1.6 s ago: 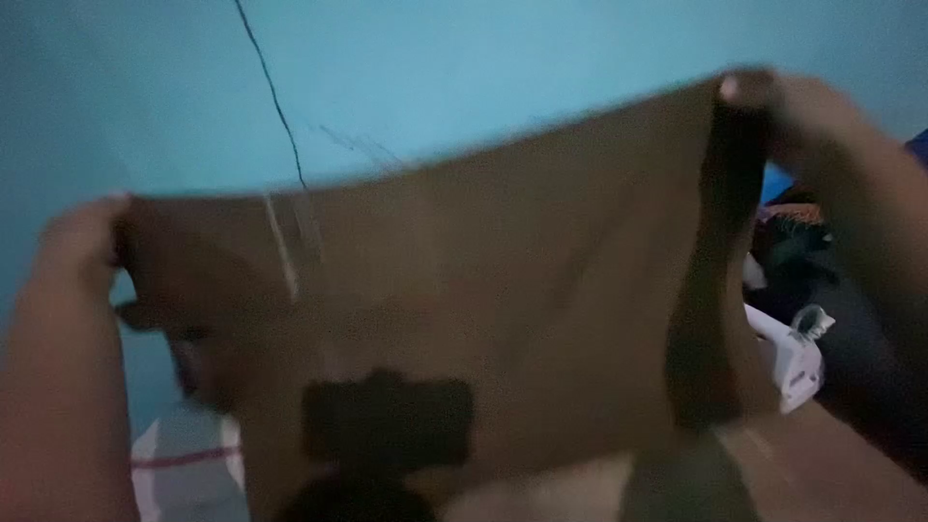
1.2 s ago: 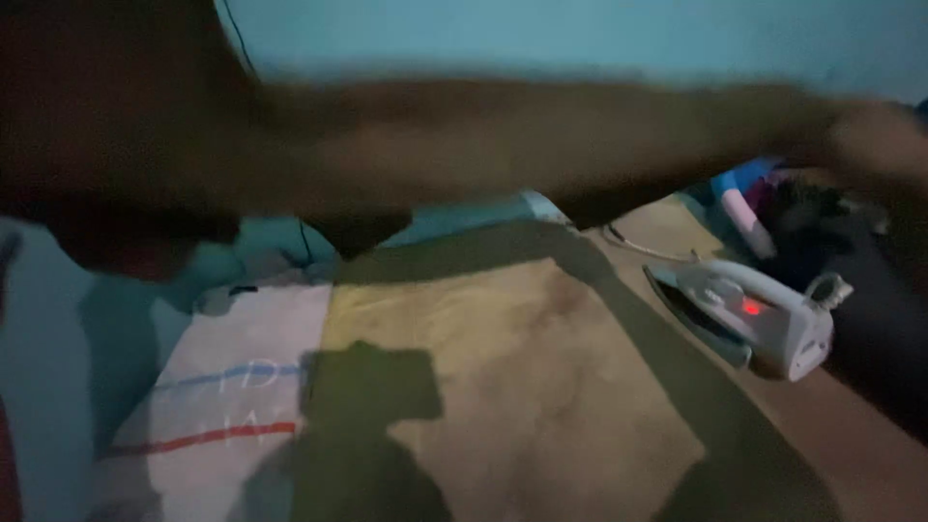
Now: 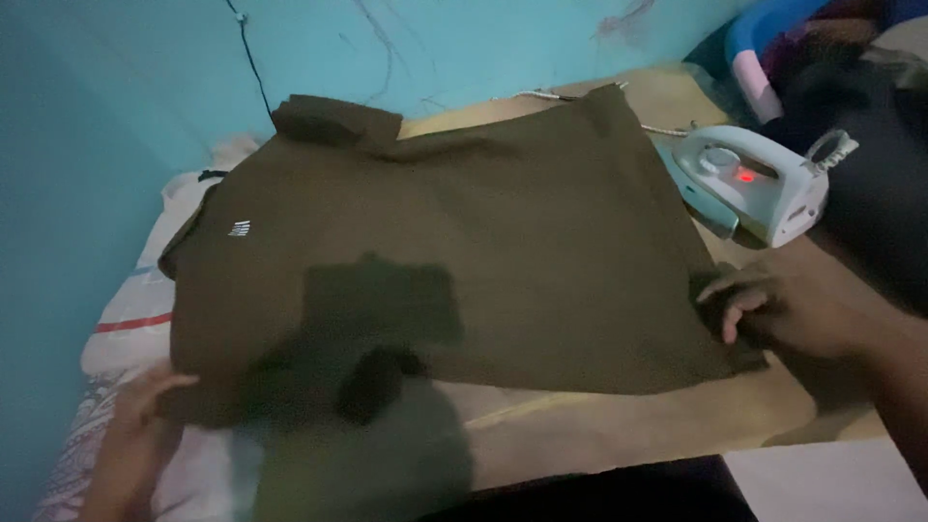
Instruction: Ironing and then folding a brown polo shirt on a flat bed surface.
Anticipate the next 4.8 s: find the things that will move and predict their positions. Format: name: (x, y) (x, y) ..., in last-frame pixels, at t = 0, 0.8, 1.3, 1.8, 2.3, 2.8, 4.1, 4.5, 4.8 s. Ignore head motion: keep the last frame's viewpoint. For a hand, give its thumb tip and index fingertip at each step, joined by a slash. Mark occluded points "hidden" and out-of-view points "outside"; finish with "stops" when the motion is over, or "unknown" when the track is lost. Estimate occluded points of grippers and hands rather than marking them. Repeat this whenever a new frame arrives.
brown polo shirt: (450, 254) (453, 272) (458, 281) (457, 285) (457, 285) (447, 272) (441, 255) (435, 245) (440, 233)
white and light blue iron: (742, 186) (742, 186) (742, 186) (742, 186) (757, 138) (581, 158) (537, 74) (516, 119) (498, 104)
left hand: (169, 411)/(185, 377) (174, 440)/(170, 395) (174, 491)/(157, 424) unknown
right hand: (741, 319)/(728, 309) (735, 309)/(753, 296) (764, 348)/(774, 315) (756, 233)/(760, 216) (750, 110)/(761, 119) (597, 204)/(614, 199) (534, 91)/(550, 74) (527, 177)/(540, 175) (501, 146)/(528, 137)

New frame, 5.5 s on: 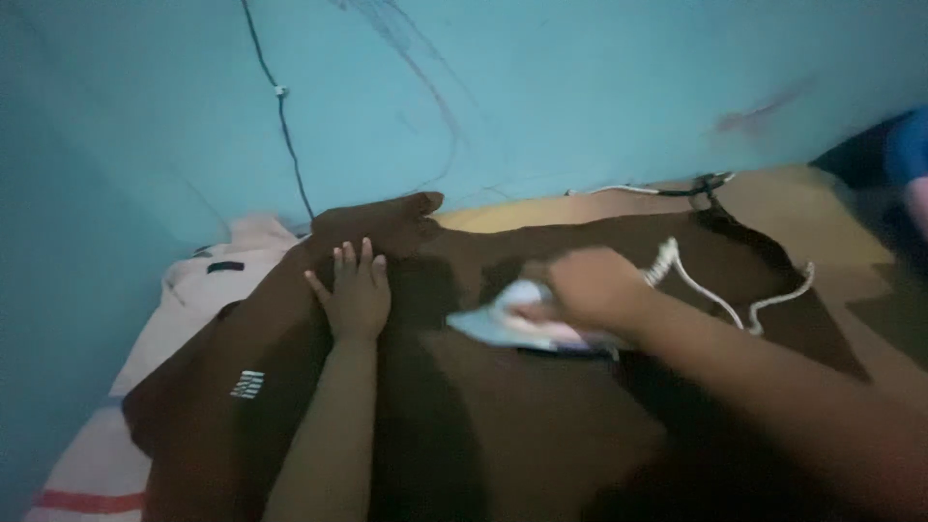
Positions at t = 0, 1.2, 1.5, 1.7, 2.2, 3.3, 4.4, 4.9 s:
brown polo shirt: (486, 377) (486, 377) (486, 377) (486, 377) (504, 389) (502, 386) (495, 391) (495, 402)
white and light blue iron: (534, 323) (776, 313) (735, 489) (772, 415) (659, 420) (452, 325) (757, 298) (847, 256)
left hand: (380, 261)/(363, 241) (385, 265)/(363, 246) (386, 268)/(361, 246) (374, 283)/(354, 261) (263, 305)/(246, 309) (250, 308)/(240, 316) (249, 317)/(233, 322) (244, 325)/(231, 333)
right hand: (517, 317)/(535, 287) (738, 282)/(772, 265) (736, 484)/(745, 449) (744, 393)/(776, 384) (656, 402)/(694, 399) (426, 318)/(447, 285) (727, 250)/(748, 234) (818, 211)/(840, 227)

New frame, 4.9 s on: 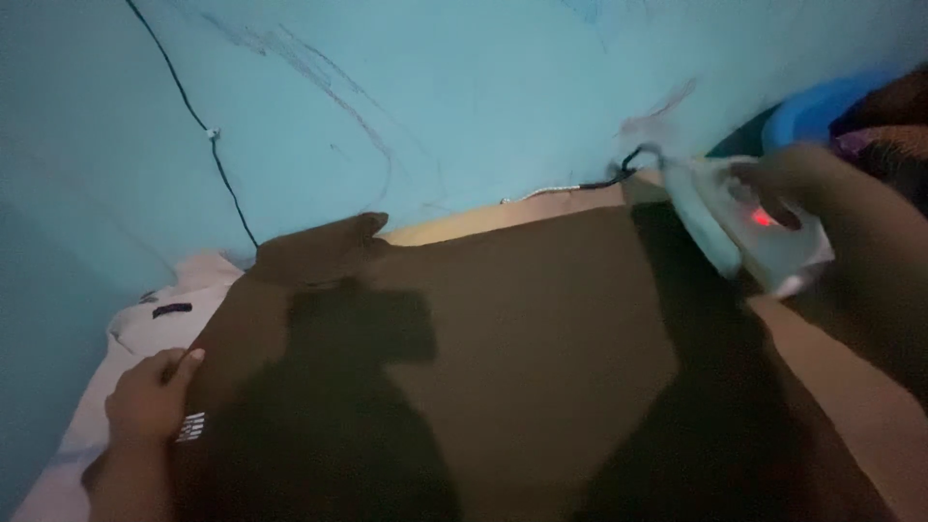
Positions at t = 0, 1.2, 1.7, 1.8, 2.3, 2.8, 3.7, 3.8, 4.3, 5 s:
brown polo shirt: (457, 399) (457, 389) (483, 443) (483, 427) (524, 441) (536, 451) (518, 423) (502, 404) stops
white and light blue iron: (747, 225) (723, 135) stops
left hand: (199, 350)/(189, 360) (289, 414)/(280, 391) outside/(180, 518) outside outside outside outside (228, 486)/(199, 453) (359, 343)/(327, 319) (356, 342)/(331, 326)
right hand: (721, 188)/(743, 201) (722, 296)/(739, 303) (787, 417)/(807, 403) (800, 418)/(813, 403) (869, 365)/(871, 373) outside (800, 374)/(808, 349) (763, 326)/(767, 300) (711, 230)/(709, 193) (757, 68)/(796, 40)

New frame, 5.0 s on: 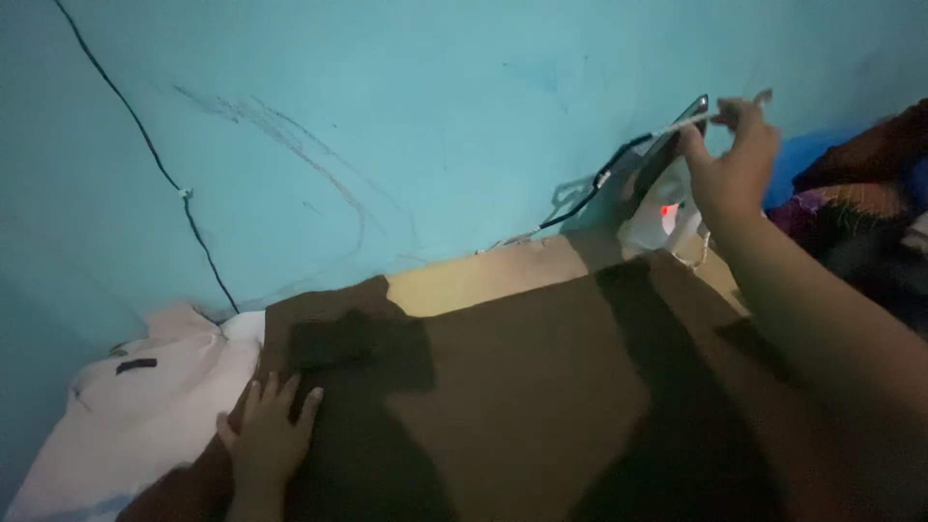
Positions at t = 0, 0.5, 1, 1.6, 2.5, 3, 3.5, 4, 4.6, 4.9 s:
brown polo shirt: (471, 442) (471, 442) (471, 442) (497, 440) (497, 437) (496, 437) (485, 440) (476, 449) (445, 472) (456, 484)
white and light blue iron: (667, 188) (667, 188) (652, 188) (496, 407) (398, 359) (339, 401) (311, 404) (311, 424) (361, 430) (391, 380)
left hand: (318, 391)/(293, 374) (319, 394)/(299, 383) (309, 390)/(282, 374) (272, 342)/(241, 346) (243, 398)/(209, 409) (222, 405)/(210, 419) (211, 403)/(205, 413) (185, 395)/(186, 409) (235, 394)/(227, 386) (305, 380)/(285, 355)
right hand: (690, 133)/(722, 110) (752, 81)/(756, 95) (652, 179)/(667, 158) (470, 410)/(483, 364) (355, 359)/(380, 321) (302, 407)/(327, 361) (272, 412)/(289, 369) (262, 436)/(286, 391) (309, 440)/(337, 392) (361, 370)/(379, 332)

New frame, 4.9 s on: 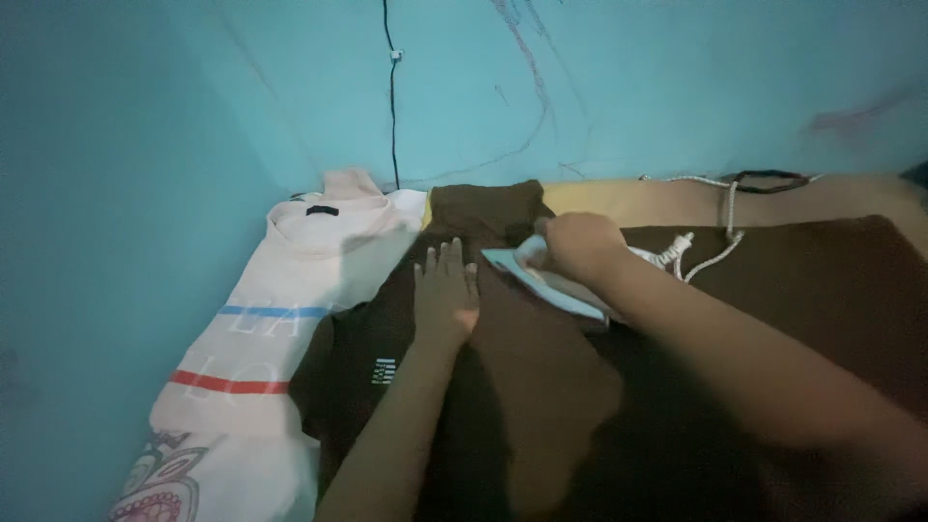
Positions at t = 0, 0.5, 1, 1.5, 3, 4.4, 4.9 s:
white and light blue iron: (554, 283) (645, 277) (675, 309) (694, 333) (820, 323) outside (791, 474)
left hand: (468, 268)/(450, 243) (483, 285)/(446, 259) (485, 289)/(446, 262) (484, 289)/(446, 263) (485, 291)/(446, 265) (472, 294)/(439, 267) (385, 339)/(346, 312)
right hand: (529, 266)/(546, 238) (610, 260)/(634, 231) (641, 277)/(668, 250) (674, 296)/(699, 272) (797, 276)/(825, 253) outside (775, 474)/(841, 449)

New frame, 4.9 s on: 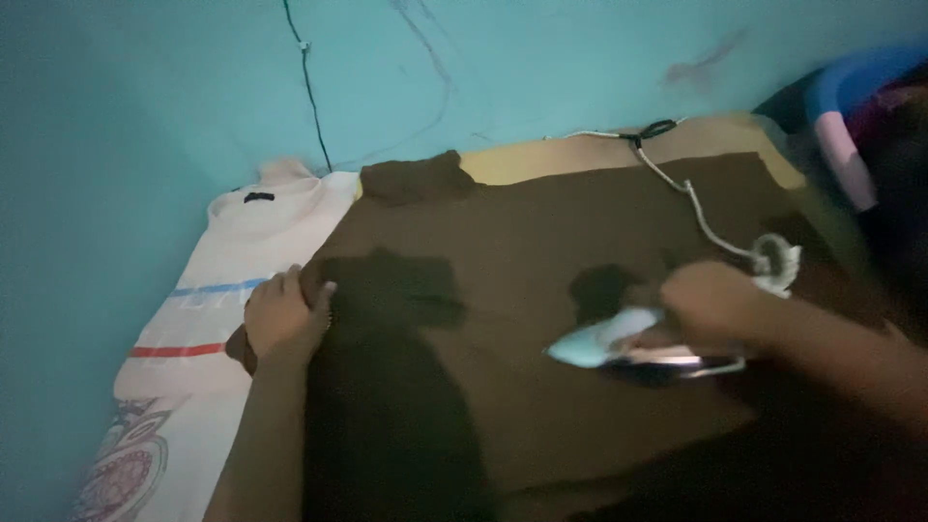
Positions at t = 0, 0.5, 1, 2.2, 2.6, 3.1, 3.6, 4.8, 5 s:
white and light blue iron: (650, 345) (556, 295) (442, 275) (531, 281) (578, 297) (723, 226) (751, 263) (796, 414) (811, 347)
left hand: (329, 285)/(292, 267) (338, 292)/(296, 262) (328, 282)/(300, 262) (358, 267)/(321, 259) (465, 269)/(431, 248) (466, 274)/(429, 250) (468, 274)/(431, 250) (443, 298)/(420, 274) (429, 320)/(406, 293)
right hand: (635, 345)/(685, 323) (530, 296)/(564, 265) (414, 281)/(423, 249) (498, 278)/(523, 251) (550, 280)/(570, 251) (698, 191)/(735, 178) (722, 225)/(759, 219) (842, 394)/(859, 385) (808, 330)/(821, 310)

